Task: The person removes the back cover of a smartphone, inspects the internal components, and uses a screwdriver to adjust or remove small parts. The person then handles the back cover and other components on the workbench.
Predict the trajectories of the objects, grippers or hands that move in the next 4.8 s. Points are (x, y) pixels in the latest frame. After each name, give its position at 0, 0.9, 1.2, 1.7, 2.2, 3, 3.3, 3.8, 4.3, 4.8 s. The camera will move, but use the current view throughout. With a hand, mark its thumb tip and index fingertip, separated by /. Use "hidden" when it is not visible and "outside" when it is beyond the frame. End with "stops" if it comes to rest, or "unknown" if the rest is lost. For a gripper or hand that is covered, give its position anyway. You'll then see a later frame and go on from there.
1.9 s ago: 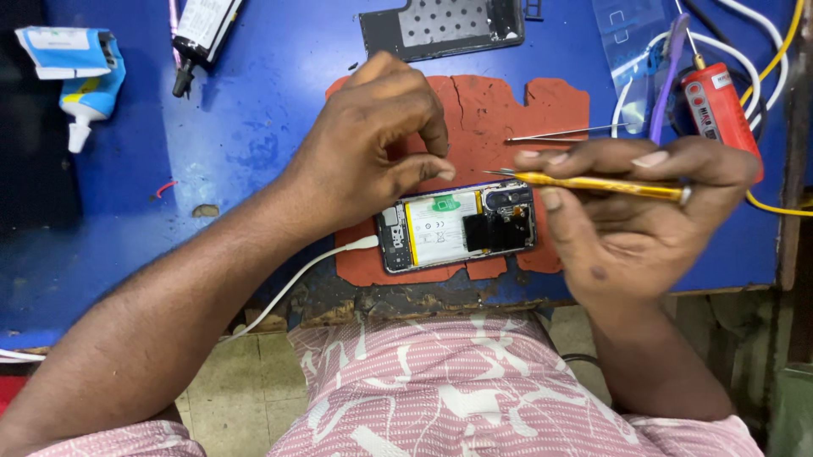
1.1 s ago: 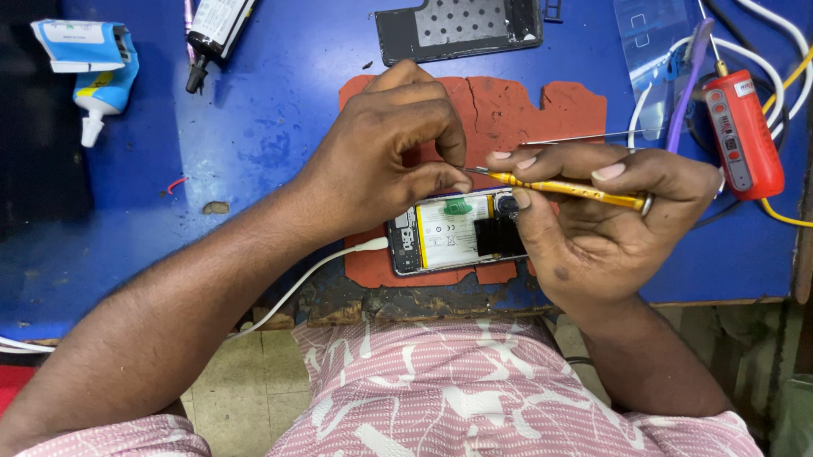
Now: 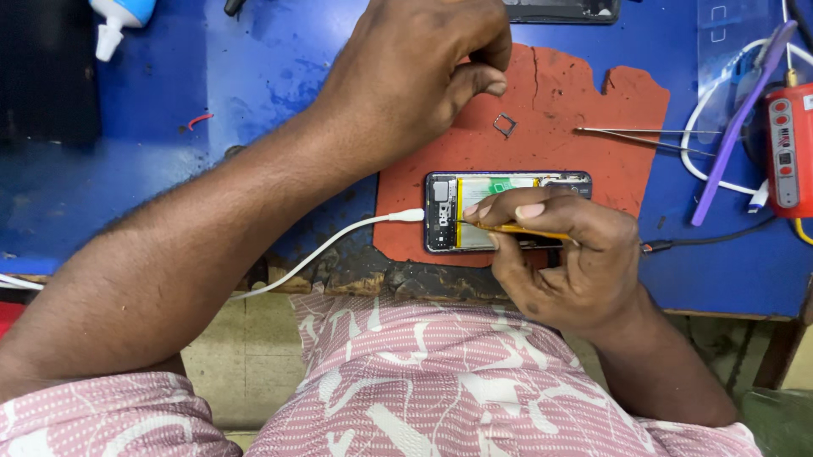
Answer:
gold precision screwdriver: (521, 230) (500, 234) (529, 202) (517, 216) hidden hidden hidden hidden (695, 115) (669, 149)
left hand: (499, 88)/(484, 60) (501, 85)/(488, 62) (500, 81)/(493, 57) (496, 76)/(490, 56) (494, 82)/(485, 69) (509, 93)/(492, 74) (509, 100)/(493, 75) (510, 109)/(490, 76) (525, 139)/(504, 101) (541, 168)/(513, 125)
right hand: (497, 233)/(524, 203) (491, 241)/(511, 219) (511, 207)/(539, 181) (501, 219)/(522, 191) (481, 241)/(500, 213) (474, 239)/(474, 216) (474, 232)/(473, 200) (475, 245)/(469, 217) (634, 116)/(734, 99) (622, 149)/(750, 122)

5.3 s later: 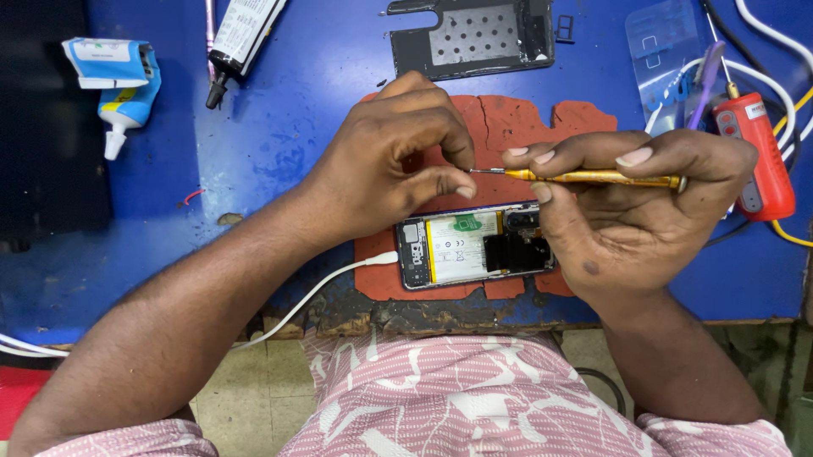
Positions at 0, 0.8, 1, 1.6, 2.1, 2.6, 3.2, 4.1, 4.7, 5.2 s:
gold precision screwdriver: (579, 176) (577, 180) (579, 180) (626, 234) (606, 233) (597, 240) (599, 237) hidden hidden hidden
left hand: (478, 192)/(451, 168) (476, 184)/(455, 173) (475, 186)/(456, 169) (467, 239)/(456, 226) (461, 246)/(463, 226) (460, 249)/(459, 227) (461, 248)/(459, 228) (459, 248)/(461, 229) (456, 245)/(451, 234) (457, 247)/(449, 238)
right hand: (548, 179)/(629, 168) (546, 182)/(630, 164) (550, 181)/(629, 171) (601, 231)/(648, 212) (589, 231)/(616, 221) (583, 232)/(627, 224) (588, 235)/(620, 234) (575, 243)/(597, 229) (568, 238)/(595, 230) (560, 244)/(575, 225)

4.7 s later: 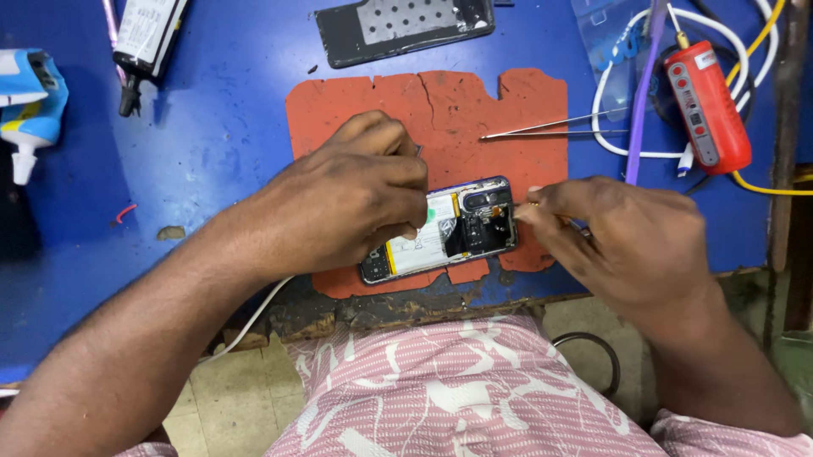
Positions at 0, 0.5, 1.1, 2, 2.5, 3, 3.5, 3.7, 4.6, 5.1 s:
gold precision screwdriver: hidden hidden hidden (517, 228) (517, 225) (507, 219) (515, 228) (513, 229) (430, 270) (393, 264)
left hand: (414, 238)/(407, 227) (415, 240)/(406, 231) (411, 238)/(408, 225) (433, 222)/(405, 191) (433, 226)/(401, 194) (433, 223)/(401, 188) (436, 230)/(394, 193) (436, 229)/(394, 192) (297, 88)/(339, 75) unknown
right hand: (529, 219)/(555, 209) (524, 226)/(536, 205) (521, 222)/(543, 200) (483, 235)/(552, 216) (484, 230)/(546, 209) (475, 223)/(535, 206) (482, 230)/(555, 214) (476, 234)/(536, 218) (424, 279)/(435, 271) (399, 276)/(401, 257)

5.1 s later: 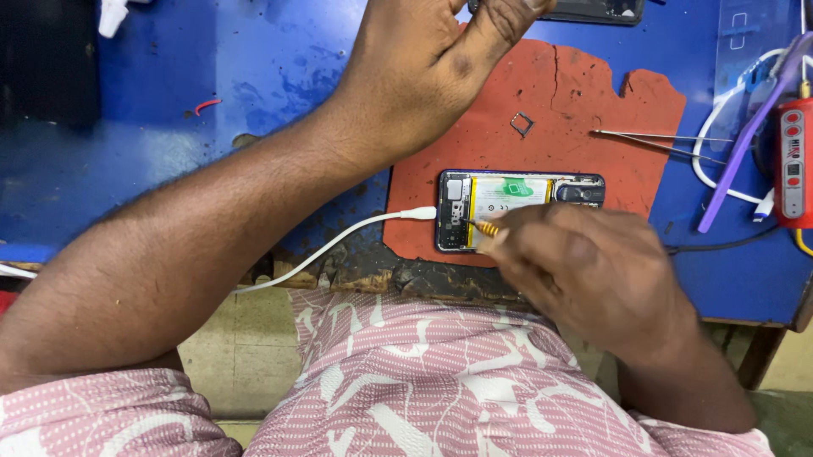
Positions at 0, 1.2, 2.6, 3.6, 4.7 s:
gold precision screwdriver: (493, 231) hidden (646, 168) stops
black phone back cover: (574, 10) (574, 10) outside (512, 71) (512, 90)
red rotary glue remover tool: (796, 163) (796, 163) (802, 160) (715, 64) (705, 80)
right hand: (494, 244)/(528, 223) (487, 271)/(471, 243) (785, 175)/outside (712, 73)/(769, 9) (711, 87)/(756, 29)

